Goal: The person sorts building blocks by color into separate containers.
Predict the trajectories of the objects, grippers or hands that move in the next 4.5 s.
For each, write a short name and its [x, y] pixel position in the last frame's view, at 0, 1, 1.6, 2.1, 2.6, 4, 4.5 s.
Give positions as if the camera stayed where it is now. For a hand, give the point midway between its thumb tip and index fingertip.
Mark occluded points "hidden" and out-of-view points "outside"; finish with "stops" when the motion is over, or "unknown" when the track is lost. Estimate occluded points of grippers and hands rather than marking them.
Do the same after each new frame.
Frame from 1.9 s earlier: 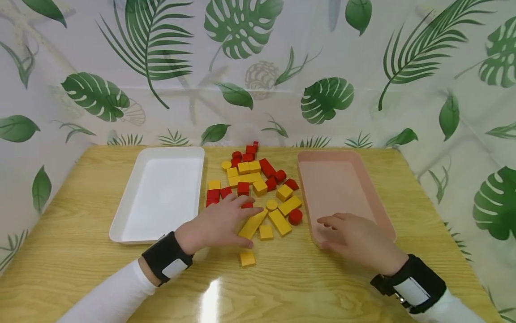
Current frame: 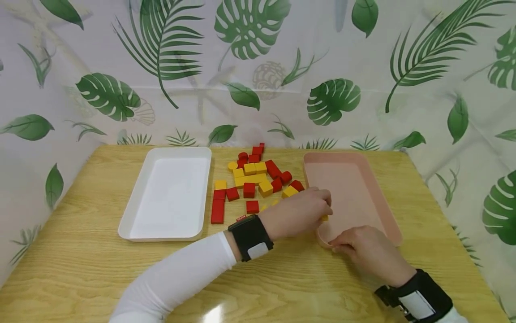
flat yellow square block: [324, 217] hidden [337, 225] stops
long yellow plank block: [260, 218] [260, 218] [260, 218] [260, 218] [259, 221] [265, 219] [301, 208]
left hand: [329, 216] [344, 224] [334, 214] [265, 229] [257, 232] [262, 223] [294, 212]

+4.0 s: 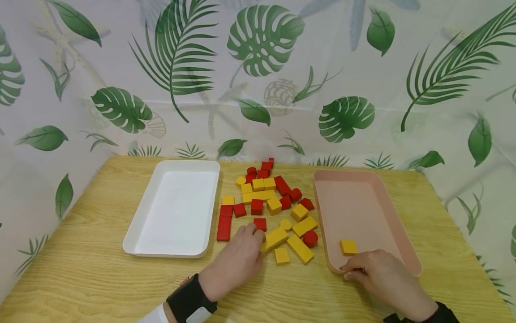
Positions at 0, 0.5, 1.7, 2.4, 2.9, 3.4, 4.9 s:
long yellow plank block: [273, 240] [312, 230] [360, 233] stops
yellow rectangular block: [300, 249] [300, 249] [300, 249] [300, 249] [300, 249] [302, 253] [348, 210]
left hand: [270, 241] [304, 231] [350, 226] [336, 227] [312, 249] [313, 252] [350, 208]

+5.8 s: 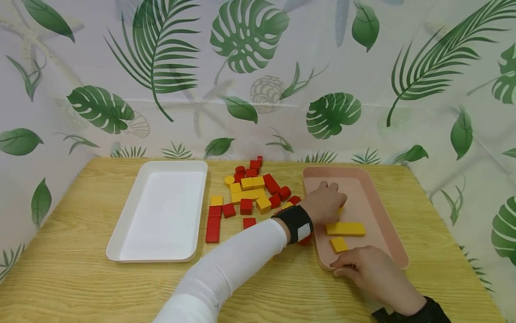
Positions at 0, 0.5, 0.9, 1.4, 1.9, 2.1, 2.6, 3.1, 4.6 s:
yellow rectangular block: [339, 211] [339, 211] [329, 206] stops
yellow cube: [264, 204] [264, 204] [264, 204] [264, 204] [264, 204] [267, 205] [272, 203] [307, 204] [330, 218]
left hand: [340, 208] [341, 207] [325, 204] [294, 204] [280, 201] [277, 202] [282, 199] [311, 200] [333, 215]

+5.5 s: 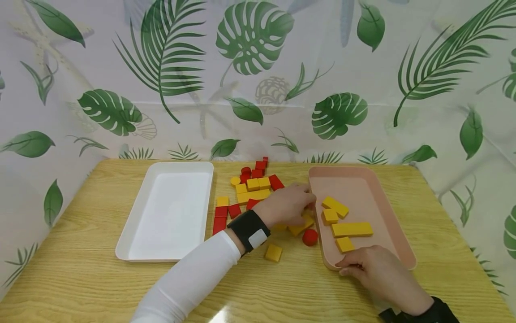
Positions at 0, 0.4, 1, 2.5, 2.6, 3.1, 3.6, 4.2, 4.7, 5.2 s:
yellow cube: hidden hidden [299, 213] hidden hidden hidden hidden [361, 213] stops
left hand: [311, 210] [307, 211] [309, 208] [376, 213] [375, 213] [371, 210] [369, 211] [327, 202] [296, 217] [291, 219]

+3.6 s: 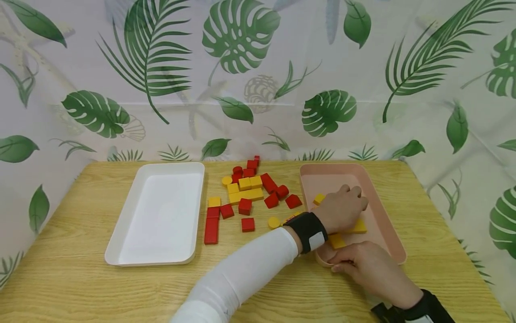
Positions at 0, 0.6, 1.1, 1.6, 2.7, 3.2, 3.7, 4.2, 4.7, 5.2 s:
yellow cylinder block: [273, 223] hidden hidden [276, 224] hidden hidden [321, 234] stops
left hand: [360, 207] [318, 199] [288, 215] [284, 217] [329, 228] [329, 231] [325, 225] [302, 223] stops

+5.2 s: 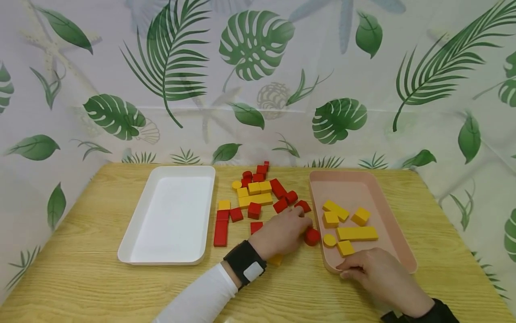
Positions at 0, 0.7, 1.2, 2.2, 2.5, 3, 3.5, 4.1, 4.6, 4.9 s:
yellow rectangular block: [303, 228] [302, 225] [340, 240] [350, 250] [339, 253] stops
flat yellow square block: [277, 259] [277, 259] [277, 259] [277, 259] hidden hidden hidden [331, 207] hidden hidden
left hand: [310, 226] [308, 221] [343, 237] [348, 248] [336, 242] [296, 256] [291, 251] [335, 208] [335, 183] [333, 185]

